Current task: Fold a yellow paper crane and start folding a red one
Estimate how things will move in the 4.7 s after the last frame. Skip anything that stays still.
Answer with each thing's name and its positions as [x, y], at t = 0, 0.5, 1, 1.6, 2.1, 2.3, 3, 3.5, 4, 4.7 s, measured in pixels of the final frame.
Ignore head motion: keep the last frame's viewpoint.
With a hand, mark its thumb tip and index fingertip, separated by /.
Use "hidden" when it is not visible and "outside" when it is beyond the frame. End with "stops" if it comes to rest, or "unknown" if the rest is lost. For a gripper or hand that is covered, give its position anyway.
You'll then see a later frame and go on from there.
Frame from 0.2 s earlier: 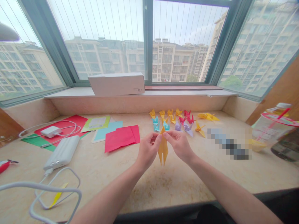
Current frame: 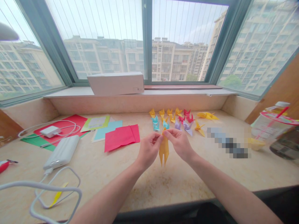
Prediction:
partly folded yellow paper crane: [164, 145] [162, 134] [160, 132] [159, 132] [162, 136] [164, 134] [165, 135] [164, 135] [162, 134] [161, 134]
left hand: [165, 136]/[164, 141] [162, 134]/[160, 133] [160, 132]/[156, 125] [155, 130]/[159, 128] [159, 133]/[162, 131] [162, 136]/[162, 131] [164, 140]/[164, 136] [162, 136]/[163, 139] [162, 134]/[156, 130] [160, 132]/[159, 129]
right hand: [164, 133]/[161, 134] [163, 134]/[162, 132] [166, 138]/[158, 136] [166, 137]/[160, 133] [168, 134]/[165, 133] [169, 134]/[165, 132] [170, 136]/[164, 135] [166, 135]/[165, 136] stops

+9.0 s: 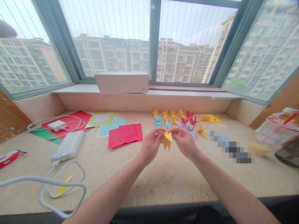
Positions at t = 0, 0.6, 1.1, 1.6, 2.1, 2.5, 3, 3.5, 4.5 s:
partly folded yellow paper crane: [167, 138] [165, 138] [164, 139] [166, 140] [165, 136] [166, 132] [164, 127] stops
left hand: [166, 134]/[166, 133] [163, 133]/[165, 132] [164, 133]/[164, 134] [166, 133]/[164, 135] [162, 129]/[163, 125] [167, 135]/[165, 127] [165, 131]/[161, 129] [167, 135]/[168, 130] [165, 133]/[170, 130]
right hand: [169, 134]/[169, 132] [168, 135]/[169, 130] [166, 135]/[166, 132] [167, 134]/[167, 136] [169, 132]/[166, 130] [171, 130]/[167, 131] [169, 132]/[163, 136] [169, 134]/[164, 135] [169, 131]/[168, 130]

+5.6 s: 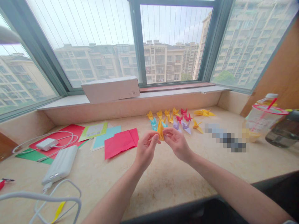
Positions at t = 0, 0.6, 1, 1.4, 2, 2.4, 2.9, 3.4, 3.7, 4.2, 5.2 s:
left hand: [160, 135]/[160, 135] [160, 136]/[159, 135] [160, 135]/[154, 132] [161, 137]/[156, 133] [162, 138]/[160, 134] [165, 141]/[165, 133] [163, 140]/[165, 133] [160, 136]/[157, 130] [161, 137]/[159, 132] [160, 136]/[159, 135] [160, 136]/[161, 136]
right hand: [164, 136]/[162, 134] [163, 138]/[163, 138] [163, 139]/[162, 135] [164, 137]/[164, 138] [163, 138]/[158, 134] [164, 137]/[164, 135] [164, 136]/[166, 133] [164, 136]/[169, 126] [163, 136]/[164, 131] [163, 135]/[167, 130] [167, 136]/[164, 138]

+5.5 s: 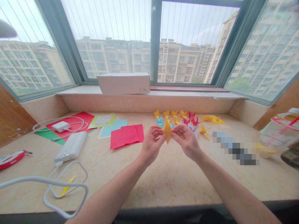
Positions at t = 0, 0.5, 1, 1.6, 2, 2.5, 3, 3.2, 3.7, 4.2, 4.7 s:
partly folded yellow paper crane: [168, 131] [167, 131] [169, 130] [170, 134] [169, 135] [169, 137] [170, 136] [169, 138] [168, 138] [165, 132] [166, 133]
left hand: [168, 135]/[162, 129] [169, 137]/[169, 137] [169, 136]/[166, 129] [165, 136]/[171, 128] [165, 136]/[172, 132] [166, 137]/[171, 134] [167, 137]/[169, 137] [168, 138]/[170, 137] [167, 138]/[169, 138] [164, 132]/[162, 129] [166, 133]/[164, 129]
right hand: [172, 134]/[174, 130] [172, 134]/[173, 126] [173, 135]/[173, 126] [176, 131]/[174, 127] [173, 132]/[173, 130] [173, 133]/[173, 134] [171, 137]/[170, 135] [171, 136]/[170, 136] [170, 136]/[170, 137] [174, 132]/[173, 126] [171, 137]/[167, 134]

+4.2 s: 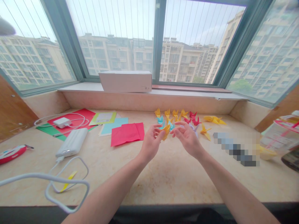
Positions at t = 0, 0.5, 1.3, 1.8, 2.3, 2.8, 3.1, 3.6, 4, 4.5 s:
partly folded yellow paper crane: [166, 131] [167, 132] [166, 137] [167, 138] [172, 133] [170, 135] [168, 133] stops
left hand: [165, 131]/[163, 127] [167, 132]/[165, 128] [168, 132]/[165, 127] [167, 132]/[167, 130] [173, 142]/[169, 133] [170, 136]/[166, 138] [169, 135]/[165, 127] [172, 137]/[168, 129] [168, 134]/[170, 136] [168, 133]/[170, 135]
right hand: [175, 131]/[174, 125] [172, 136]/[168, 133] [175, 140]/[167, 139] [174, 140]/[169, 140] [177, 133]/[174, 132] [174, 134]/[174, 135] [172, 134]/[172, 131] [170, 134]/[169, 132] [170, 134]/[169, 130] [170, 133]/[170, 129]

